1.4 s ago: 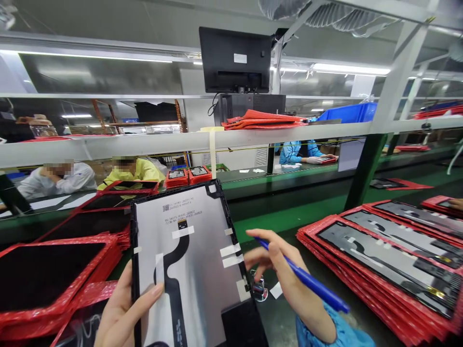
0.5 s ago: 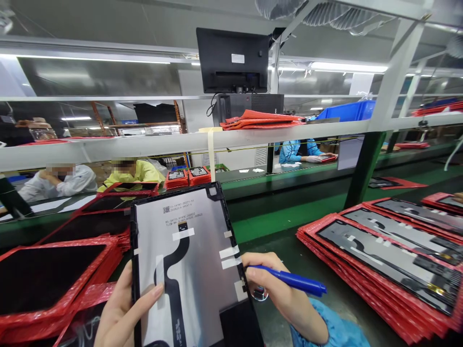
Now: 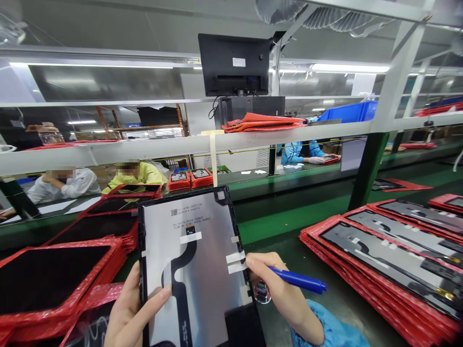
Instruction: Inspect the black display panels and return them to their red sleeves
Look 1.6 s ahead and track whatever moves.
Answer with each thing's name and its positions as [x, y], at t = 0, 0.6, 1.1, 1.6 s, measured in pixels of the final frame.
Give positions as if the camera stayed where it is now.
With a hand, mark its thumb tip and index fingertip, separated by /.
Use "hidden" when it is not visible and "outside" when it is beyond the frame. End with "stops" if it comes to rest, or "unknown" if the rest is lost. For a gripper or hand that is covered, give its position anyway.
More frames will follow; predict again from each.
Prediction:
blue pen: [291, 278] [276, 268] [272, 260] [279, 280]
black display panel with silver back: [198, 274] [191, 262] [203, 266] [213, 266]
left hand: [169, 275]/[150, 249] [184, 279]/[182, 273] [205, 299]/[220, 275] [176, 286]/[182, 292]
right hand: [246, 256]/[259, 283] [238, 248]/[236, 230] [249, 253]/[237, 248] [251, 276]/[238, 236]

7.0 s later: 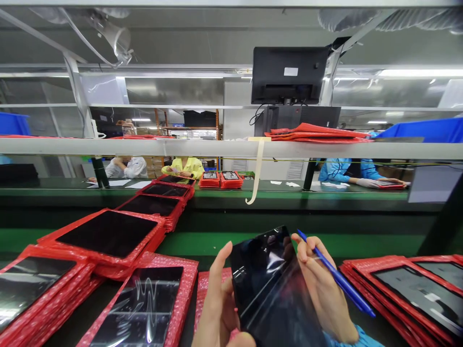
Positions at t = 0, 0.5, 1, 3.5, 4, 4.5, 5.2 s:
blue pen: [336, 275] [336, 271] [339, 273] outside outside outside outside
black display panel with silver back: [273, 294] [259, 298] [263, 310] hidden outside [191, 315] [191, 315]
red bubble-wrap sleeve: [211, 304] [211, 304] [211, 304] hidden outside [188, 309] [188, 309]
left hand: [244, 290]/[218, 241] [215, 252]/[215, 232] unknown
right hand: [300, 251]/[310, 254] [307, 248]/[313, 249] [298, 247]/[306, 248] outside/[271, 343] [271, 345]/outside outside outside

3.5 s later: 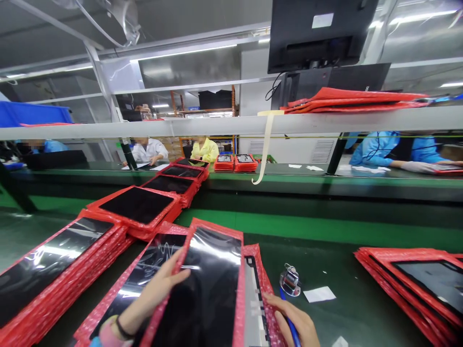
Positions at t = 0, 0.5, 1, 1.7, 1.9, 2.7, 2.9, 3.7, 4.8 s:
blue pen: [290, 323] [293, 331] outside [299, 334] [303, 340] [372, 306] [372, 303] [356, 303] [353, 308]
black display panel with silver back: hidden [146, 295] [167, 256] stops
black display panel with silver back: [253, 308] [253, 308] [253, 308] [238, 319] [216, 312] [245, 253] [246, 247] [249, 250] [248, 252]
red bubble-wrap sleeve: hidden [148, 295] [169, 253] stops
right hand: [275, 312]/[266, 303] [265, 304]/[264, 311] [255, 335]/outside [269, 307]/[275, 329] [274, 313]/[276, 331] [311, 270]/[293, 251] [302, 265]/[294, 251] [289, 257]/[305, 279] [289, 263]/[294, 284]

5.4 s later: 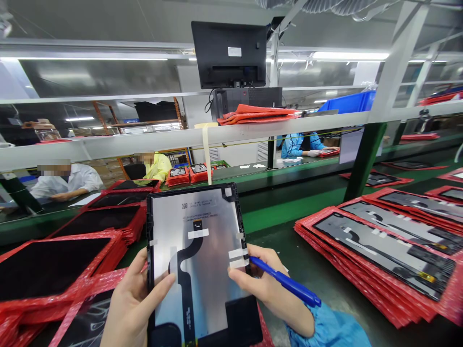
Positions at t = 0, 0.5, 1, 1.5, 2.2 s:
blue pen: [285, 280] [288, 280] [291, 279] [286, 257] [278, 262]
black display panel with silver back: [201, 268] [202, 269] [206, 272] [193, 263] [214, 258]
left hand: [180, 270]/[162, 244] [182, 270]/[163, 242] [183, 266]/[171, 245] [173, 267]/[169, 254] [230, 344]/[234, 307]
right hand: [232, 269]/[240, 277] [239, 255]/[244, 280] [234, 254]/[250, 280] [250, 228]/[236, 231] [253, 248]/[229, 238]

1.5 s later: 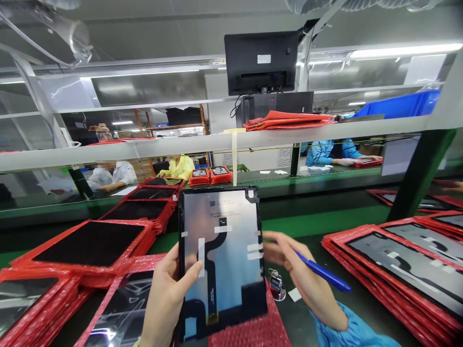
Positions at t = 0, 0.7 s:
blue pen: [320, 271] [310, 274]
black display panel with silver back: [221, 260] [242, 259]
left hand: [204, 260]/[200, 248] [259, 346]/[264, 310]
right hand: [279, 235]/[262, 236] [283, 255]/[256, 242]

